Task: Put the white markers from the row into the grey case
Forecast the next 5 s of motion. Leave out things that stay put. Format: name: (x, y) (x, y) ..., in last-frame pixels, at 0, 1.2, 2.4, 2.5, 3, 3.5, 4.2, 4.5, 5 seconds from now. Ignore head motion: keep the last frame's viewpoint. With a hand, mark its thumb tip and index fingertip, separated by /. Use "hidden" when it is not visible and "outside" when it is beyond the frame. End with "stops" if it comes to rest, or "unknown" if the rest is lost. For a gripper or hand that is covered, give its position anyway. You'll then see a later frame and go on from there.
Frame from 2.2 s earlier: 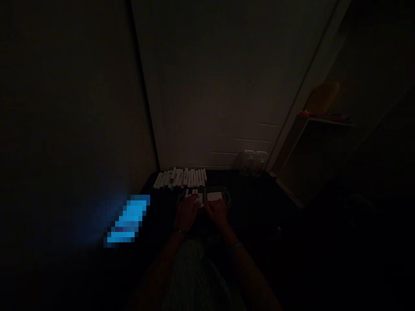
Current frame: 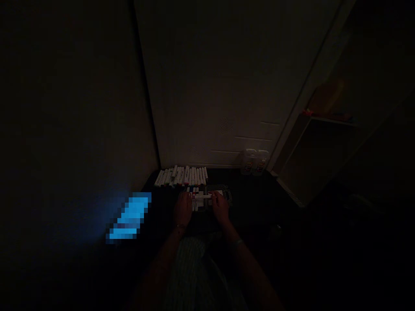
white marker with red band: (202, 196) (203, 198) (203, 199) (203, 201) (202, 204) stops
left hand: (190, 197)/(193, 197) (191, 197)/(193, 196) (193, 200)/(193, 199) (193, 201)/(194, 200) (193, 206)/(193, 204) (193, 207)/(195, 207) (188, 205)/(191, 205) stops
right hand: (214, 195)/(211, 193) (215, 195)/(212, 200) (216, 196)/(214, 200) (216, 196)/(214, 201) (215, 197)/(214, 204) stops

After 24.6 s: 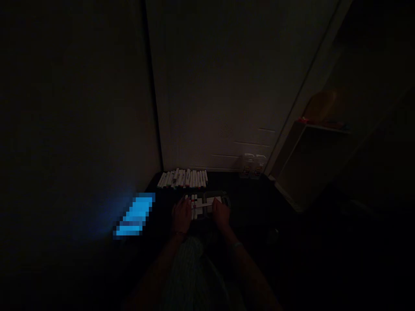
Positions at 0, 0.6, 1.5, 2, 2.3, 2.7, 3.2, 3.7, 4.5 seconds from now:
white marker with red band: (203, 205) (202, 204) (195, 206) (194, 203) (197, 203) stops
left hand: (190, 205)/(191, 198) (189, 205)/(189, 207) (191, 204)/(188, 203) stops
right hand: (215, 201)/(215, 206) (215, 201)/(214, 205) (208, 204)/(209, 207) (207, 205)/(208, 205) (207, 205)/(208, 205) (207, 204)/(209, 202) (210, 202)/(208, 202) stops

